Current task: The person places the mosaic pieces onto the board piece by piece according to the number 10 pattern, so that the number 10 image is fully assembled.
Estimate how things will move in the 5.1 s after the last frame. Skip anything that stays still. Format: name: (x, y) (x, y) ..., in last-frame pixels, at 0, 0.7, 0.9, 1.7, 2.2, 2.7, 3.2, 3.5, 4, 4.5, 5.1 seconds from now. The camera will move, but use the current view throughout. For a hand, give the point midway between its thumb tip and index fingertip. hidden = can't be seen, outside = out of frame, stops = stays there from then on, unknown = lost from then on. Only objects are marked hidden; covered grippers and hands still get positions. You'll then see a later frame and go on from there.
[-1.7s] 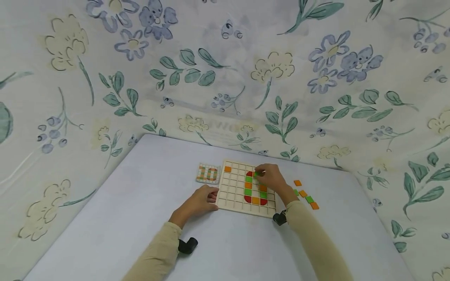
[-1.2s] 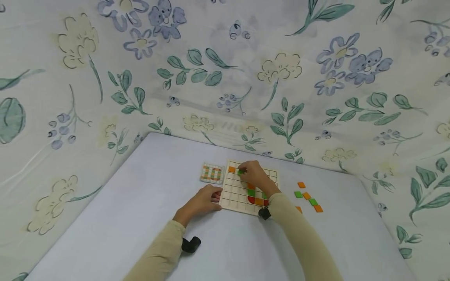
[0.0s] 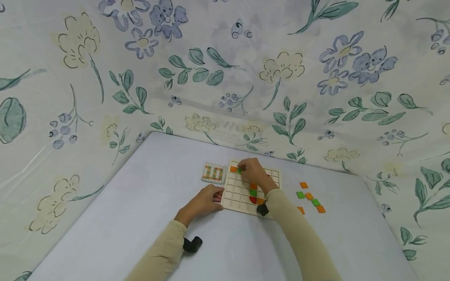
orange square tile: (304, 185) hidden hidden (303, 183) (289, 180) (256, 174) (240, 173) stops
right hand: (228, 169) (272, 171) (287, 177) (288, 182) (274, 176) (239, 174) (226, 173) (226, 174) (226, 175) (242, 173) (285, 189)

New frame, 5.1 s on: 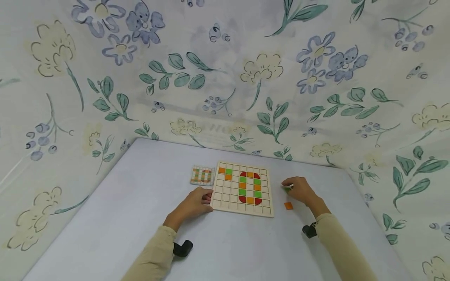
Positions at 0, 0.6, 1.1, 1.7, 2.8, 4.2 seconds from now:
green square tile: (288, 187) (289, 188) (267, 180) (229, 180) stops
right hand: (273, 187) (272, 188) (251, 180) (214, 181) (221, 180) (276, 188)

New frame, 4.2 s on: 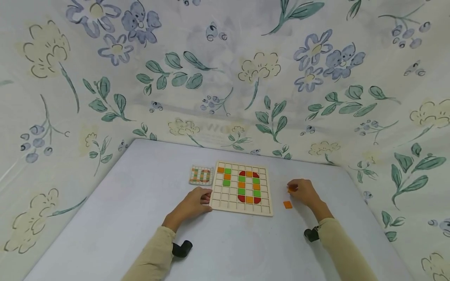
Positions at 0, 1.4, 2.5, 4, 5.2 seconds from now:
orange square tile: (292, 187) (227, 187) stops
orange square tile: (307, 202) (307, 202) hidden (296, 191) (234, 194)
right hand: (276, 188) (211, 187) (258, 182) (281, 189) (218, 195)

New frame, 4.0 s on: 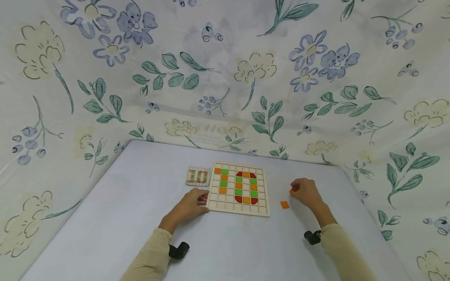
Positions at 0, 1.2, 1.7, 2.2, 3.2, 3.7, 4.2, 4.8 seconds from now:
orange square tile: (292, 190) (231, 194) (230, 197) stops
green square tile: (298, 195) (298, 195) (298, 195) (298, 195) (299, 194) (294, 191) (255, 186) (223, 193)
right hand: (278, 189) (215, 195) (213, 197) (238, 191) (284, 193) (280, 191) (240, 187) (208, 195)

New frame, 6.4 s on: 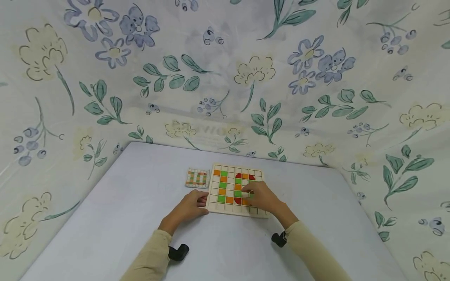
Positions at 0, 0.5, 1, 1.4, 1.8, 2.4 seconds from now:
orange square tile: (283, 205) (283, 204) (283, 203) (277, 198) (238, 194) (214, 192)
right hand: (231, 194) (263, 201) (267, 203) (260, 199) (222, 194) (199, 194)

